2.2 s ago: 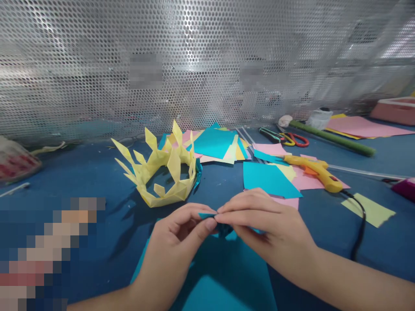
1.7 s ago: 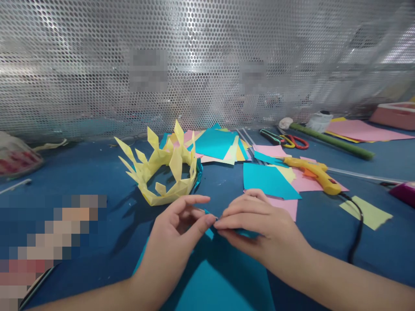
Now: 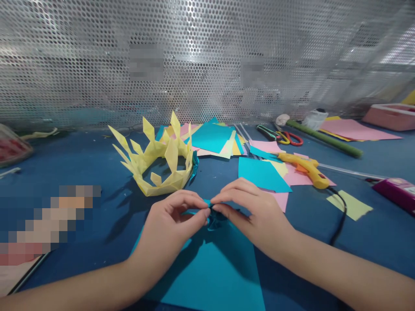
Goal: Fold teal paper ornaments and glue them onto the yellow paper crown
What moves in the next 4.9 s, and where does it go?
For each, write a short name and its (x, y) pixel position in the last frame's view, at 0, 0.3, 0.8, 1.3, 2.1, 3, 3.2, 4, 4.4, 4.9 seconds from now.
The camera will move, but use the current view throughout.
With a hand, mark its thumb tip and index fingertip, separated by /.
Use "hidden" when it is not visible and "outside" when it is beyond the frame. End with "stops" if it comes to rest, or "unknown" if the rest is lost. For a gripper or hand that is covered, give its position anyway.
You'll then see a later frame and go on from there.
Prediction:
folded teal paper ornament: (213, 213) (217, 215) (211, 203) (209, 190) (206, 200) (208, 200) (209, 197) stops
left hand: (211, 211)/(209, 211) (214, 213)/(212, 215) (204, 196)/(194, 209) (205, 193)/(204, 186) (207, 201)/(214, 201) (201, 203)/(194, 209) (200, 197)/(198, 202) (200, 195)/(195, 197) (211, 207)/(208, 209) (213, 208)/(210, 212)
right hand: (217, 205)/(212, 209) (219, 202)/(216, 213) (207, 225)/(207, 178) (218, 198)/(210, 182) (214, 203)/(212, 203) (216, 202)/(214, 203) (216, 198)/(215, 198) (217, 202)/(212, 201) (217, 204)/(214, 197) (219, 209)/(207, 209)

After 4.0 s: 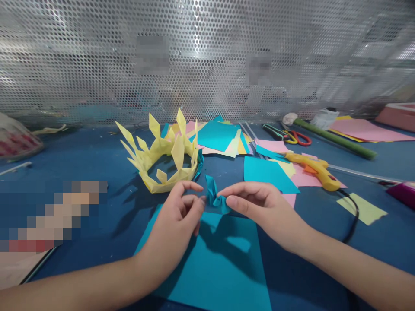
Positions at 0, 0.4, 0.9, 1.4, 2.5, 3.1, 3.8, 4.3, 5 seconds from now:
left hand: (207, 193)/(201, 195) (218, 206)/(215, 208) (219, 207)/(217, 211) (220, 212)/(213, 218) (213, 206)/(201, 217) (214, 201)/(206, 219) (216, 203)/(212, 211) (216, 204)/(216, 203) (220, 205)/(214, 210)
right hand: (224, 201)/(220, 200) (224, 203)/(222, 196) (227, 208)/(214, 208) (222, 216)/(214, 209) (228, 216)/(212, 213) (226, 230)/(215, 218) (224, 209)/(221, 211) (225, 206)/(222, 212) (224, 210)/(223, 217)

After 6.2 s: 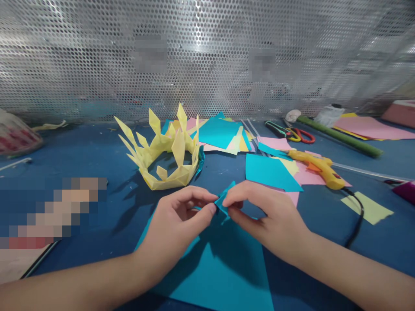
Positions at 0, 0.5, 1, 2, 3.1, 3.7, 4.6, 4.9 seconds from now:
folded teal paper ornament: (222, 203) (219, 212) (221, 195) (217, 194) (216, 203) (217, 209) (220, 201) (217, 210)
left hand: (218, 205)/(218, 204) (217, 203)/(215, 219) (220, 207)/(219, 216) (216, 208)/(218, 209) (217, 213)/(220, 220) (214, 211)/(220, 220) (215, 214)/(220, 225) (213, 223)/(220, 232)
right hand: (230, 205)/(225, 212) (225, 211)/(221, 216) (230, 208)/(232, 215) (232, 206)/(229, 207) (235, 202)/(229, 207) (236, 206)/(215, 200) (236, 221)/(217, 217) (237, 229)/(212, 226)

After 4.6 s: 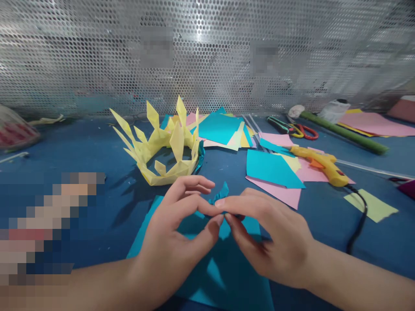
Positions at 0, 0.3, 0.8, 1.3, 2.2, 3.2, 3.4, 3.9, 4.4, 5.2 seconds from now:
folded teal paper ornament: (220, 197) (217, 207) (215, 212) (229, 196) (220, 207) (221, 208) (220, 208) (221, 207) (220, 200) (217, 198)
left hand: (214, 211)/(219, 222) (212, 220)/(219, 229) (219, 226)/(218, 209) (215, 212)/(220, 198) (219, 209)/(219, 211) (217, 210)/(219, 216) (216, 209)/(219, 214) (214, 210)/(219, 216) (215, 204)/(213, 207) (208, 200)/(217, 212)
right hand: (236, 218)/(216, 214) (237, 226)/(211, 223) (237, 217)/(231, 221) (245, 179)/(235, 182) (230, 204)/(224, 207) (229, 206)/(228, 209) (227, 204)/(229, 207) (225, 204)/(219, 198) (229, 202)/(228, 202) (221, 206)/(222, 213)

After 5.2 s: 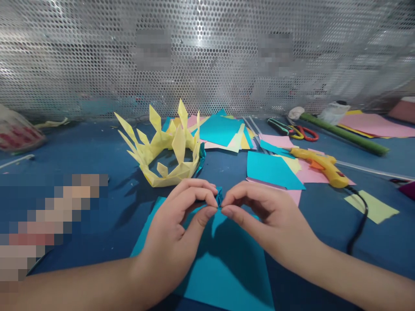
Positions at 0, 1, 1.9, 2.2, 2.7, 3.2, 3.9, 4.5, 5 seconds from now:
folded teal paper ornament: (219, 199) (220, 201) (210, 211) (207, 211) (213, 207) (214, 207) (219, 211) (214, 202) (220, 188)
left hand: (210, 201)/(218, 212) (219, 203)/(225, 194) (213, 214)/(216, 205) (216, 215)/(218, 200) (219, 219)/(223, 195) (217, 217)/(224, 195) (226, 233)/(232, 201) (214, 208)/(219, 191) (219, 195)/(223, 203)
right hand: (222, 206)/(223, 213) (228, 201)/(231, 195) (229, 207)/(228, 210) (230, 205)/(231, 209) (238, 197)/(238, 194) (236, 198)/(246, 203) (237, 197)/(266, 196) (230, 199)/(249, 190) (232, 183)/(224, 186)

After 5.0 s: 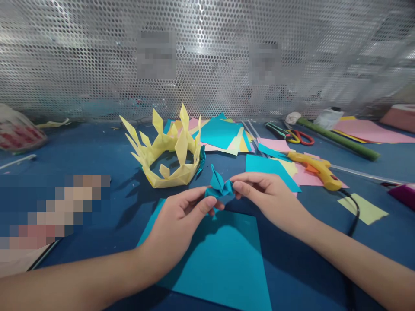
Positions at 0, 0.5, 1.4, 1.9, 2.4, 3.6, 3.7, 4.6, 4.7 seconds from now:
yellow hot glue gun: (317, 165) (311, 150) (303, 130) (276, 162) (277, 163) (275, 165) (275, 164) (281, 161) (281, 161)
left hand: (219, 196)/(223, 203) (215, 187)/(206, 189) (218, 193)/(208, 189) (222, 198)/(210, 193) (222, 198)/(210, 192) stops

